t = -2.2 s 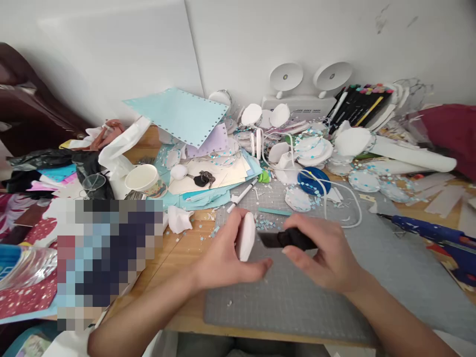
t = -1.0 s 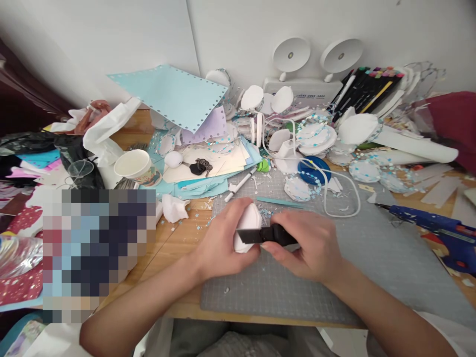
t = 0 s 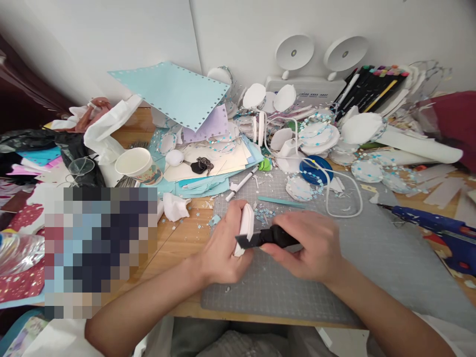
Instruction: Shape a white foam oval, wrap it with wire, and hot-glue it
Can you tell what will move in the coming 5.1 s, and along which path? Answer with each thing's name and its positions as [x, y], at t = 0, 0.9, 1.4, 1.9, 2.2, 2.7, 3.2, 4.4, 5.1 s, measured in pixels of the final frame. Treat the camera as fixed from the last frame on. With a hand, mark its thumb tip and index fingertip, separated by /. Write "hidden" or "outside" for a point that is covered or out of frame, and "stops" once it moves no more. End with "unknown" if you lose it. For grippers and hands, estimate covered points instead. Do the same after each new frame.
white foam oval: [245, 228] [249, 230] [252, 228] [252, 228] [252, 228] [252, 228] [252, 228] [258, 224] [247, 228]
black utility knife: [278, 236] [276, 246] [290, 238] [279, 234] [279, 233] [277, 235] [280, 232] [291, 239] [278, 244]
paper cup: [136, 165] [136, 165] [136, 165] [130, 168] [135, 169] [133, 186] [126, 167] [138, 161] [138, 161]
left hand: [251, 249]/[253, 222] [265, 260]/[257, 218] [273, 277]/[252, 202] [140, 184]/[113, 150] [145, 178]/[121, 148] [138, 200]/[108, 154] [141, 176]/[114, 147] [268, 252]/[265, 209] [264, 257]/[250, 217]
right hand: [266, 238]/[279, 232] [266, 257]/[277, 243] [275, 239]/[271, 234] [272, 235]/[269, 232] [272, 234]/[267, 229] [269, 235]/[265, 231] [272, 231]/[271, 228] [275, 241]/[278, 235] [269, 253]/[280, 245]

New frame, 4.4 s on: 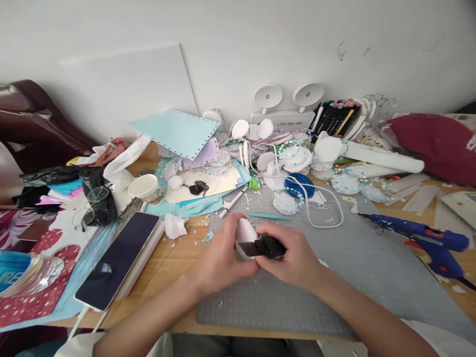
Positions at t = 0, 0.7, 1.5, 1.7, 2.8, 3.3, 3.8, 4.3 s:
white foam oval: [246, 237] [235, 240] [237, 245] [237, 246] [240, 243] stops
black utility knife: [271, 247] [259, 251] [261, 250] [262, 248] [267, 242] stops
left hand: [256, 262]/[250, 222] [249, 264]/[237, 229] [245, 268]/[240, 237] [243, 266]/[240, 237] [248, 262]/[244, 220] [247, 262]/[240, 229] [248, 265]/[239, 230] [249, 263]/[241, 237]
right hand: [258, 250]/[260, 244] [250, 259]/[263, 253] [249, 258]/[265, 253] [249, 257]/[266, 252] [254, 250]/[267, 246] [252, 253]/[267, 248] [251, 256]/[268, 251] [252, 253]/[266, 246]

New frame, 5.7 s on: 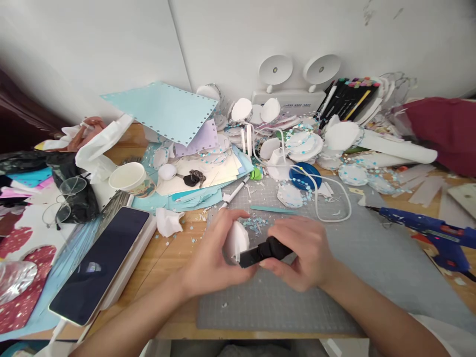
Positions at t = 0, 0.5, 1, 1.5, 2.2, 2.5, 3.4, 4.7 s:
white foam oval: [238, 241] [238, 245] [242, 249] [239, 249] [241, 232] [235, 239] [239, 252] [240, 246]
black utility knife: [276, 249] [269, 255] [268, 256] [288, 231] [275, 245] [275, 246] [271, 254] [270, 255]
left hand: [251, 263]/[250, 219] [256, 276]/[242, 239] [250, 287]/[244, 248] [257, 274]/[248, 235] [242, 255]/[245, 212] [243, 262]/[245, 209] [244, 270]/[243, 247] [252, 276]/[245, 239]
right hand: [261, 260]/[273, 251] [257, 268]/[272, 257] [254, 272]/[268, 259] [270, 239]/[279, 238] [260, 256]/[275, 250] [260, 257]/[274, 250] [256, 270]/[271, 257] [257, 270]/[272, 258]

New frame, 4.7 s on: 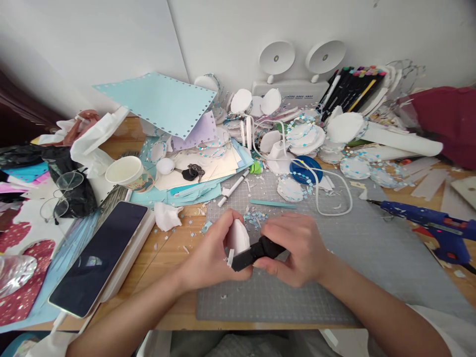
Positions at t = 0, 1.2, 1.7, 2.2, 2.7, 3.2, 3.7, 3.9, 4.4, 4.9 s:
white foam oval: [238, 239] [237, 246] [233, 240] [217, 239] [245, 230] [250, 271] [241, 223] [209, 244] [230, 264] [223, 275]
black utility knife: [269, 248] [296, 221] [288, 202] [290, 216] [308, 183] hidden hidden [300, 256] [243, 277] [282, 221]
left hand: [250, 269]/[243, 233] [248, 268]/[243, 241] [244, 244]/[242, 234] [226, 206]/[226, 221] [240, 238]/[236, 214] [256, 277]/[239, 240] [243, 214]/[242, 213] [223, 204]/[220, 236] [224, 214]/[229, 252] [227, 218]/[224, 265]
right hand: [256, 263]/[270, 251] [263, 226]/[280, 226] [268, 206]/[279, 200] [281, 213]/[284, 212] [292, 189]/[292, 169] [273, 246]/[265, 232] [289, 220]/[268, 231] [270, 245]/[278, 244] [238, 278]/[265, 267] [270, 220]/[283, 225]

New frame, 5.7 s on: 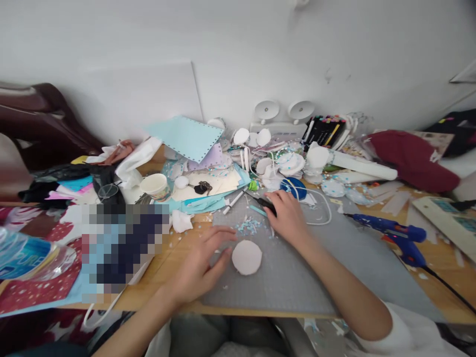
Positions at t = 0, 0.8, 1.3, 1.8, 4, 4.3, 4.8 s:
black utility knife: [266, 204] [265, 207] [277, 214] stops
thin metal wire: hidden hidden hidden hidden hidden [281, 250] [258, 246]
left hand: [229, 250]/[240, 243] [178, 244]/[186, 239] [202, 254]/[212, 246] [121, 220]/[121, 214] unknown
right hand: [267, 206]/[264, 196] [270, 208]/[264, 203] [254, 221]/[248, 217] [268, 206]/[266, 225] [278, 207]/[275, 225] [278, 217]/[260, 222] [257, 233]/[257, 248]

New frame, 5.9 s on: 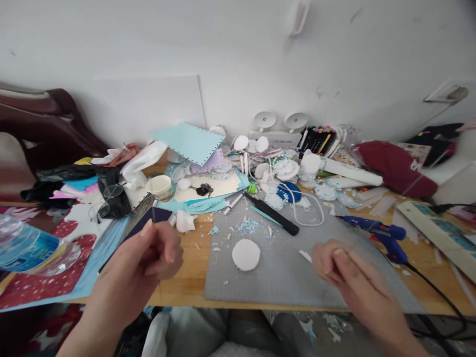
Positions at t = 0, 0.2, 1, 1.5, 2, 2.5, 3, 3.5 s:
thin metal wire: [155, 220] [225, 246] [247, 261] stops
left hand: [165, 226]/[177, 259] [214, 247]/[217, 265] [248, 255]/[242, 300] [246, 247]/[234, 281] [247, 252]/[243, 275] [251, 254]/[249, 282] [250, 254]/[249, 276] [248, 250]/[247, 274]
right hand: [326, 256]/[321, 280] [295, 270]/[302, 293] [248, 263]/[244, 270] [244, 258]/[242, 263] [249, 258]/[244, 258] [252, 260]/[249, 263] [252, 259]/[249, 260] [249, 257]/[246, 258]

